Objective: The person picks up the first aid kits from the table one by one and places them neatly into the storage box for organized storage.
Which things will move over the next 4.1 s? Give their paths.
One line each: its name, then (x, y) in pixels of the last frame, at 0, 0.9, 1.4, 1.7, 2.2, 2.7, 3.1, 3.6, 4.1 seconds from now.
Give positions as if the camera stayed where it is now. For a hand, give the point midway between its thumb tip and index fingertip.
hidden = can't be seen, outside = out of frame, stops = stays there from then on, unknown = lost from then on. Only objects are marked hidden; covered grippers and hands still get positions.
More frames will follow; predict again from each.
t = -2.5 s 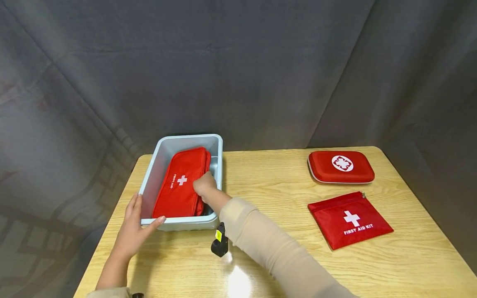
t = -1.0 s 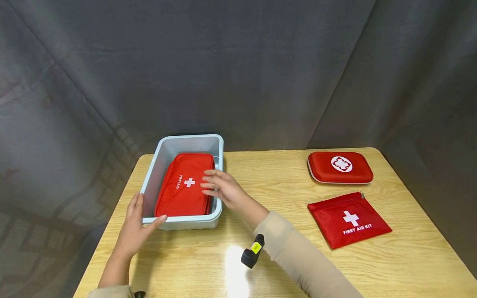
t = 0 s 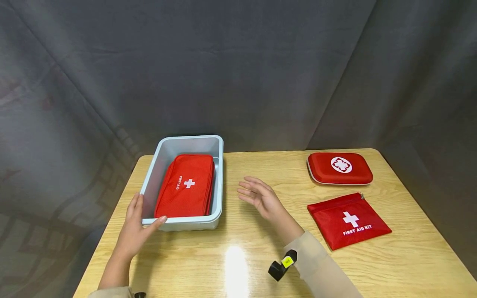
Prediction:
right hand: (250, 181) (280, 196) (298, 199) (310, 201) (325, 205) (345, 208) (359, 213) (380, 223) (387, 232)

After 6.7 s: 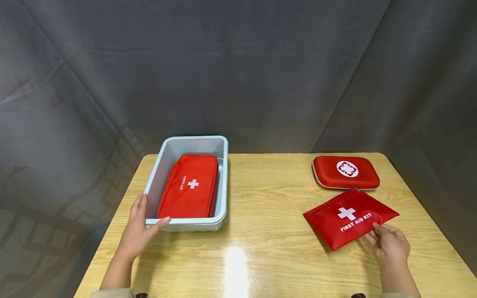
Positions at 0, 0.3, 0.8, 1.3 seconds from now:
flat red FIRST AID KIT pouch: (349, 218) (341, 212) (328, 204) (311, 196)
right hand: (383, 225) (377, 217) (362, 207) (342, 198)

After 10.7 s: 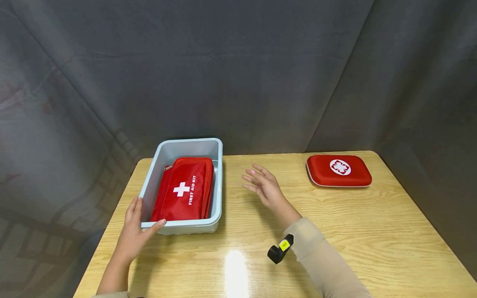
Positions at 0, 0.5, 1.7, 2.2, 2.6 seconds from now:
right hand: (254, 168) (278, 174) (321, 185) (335, 184) (341, 182)

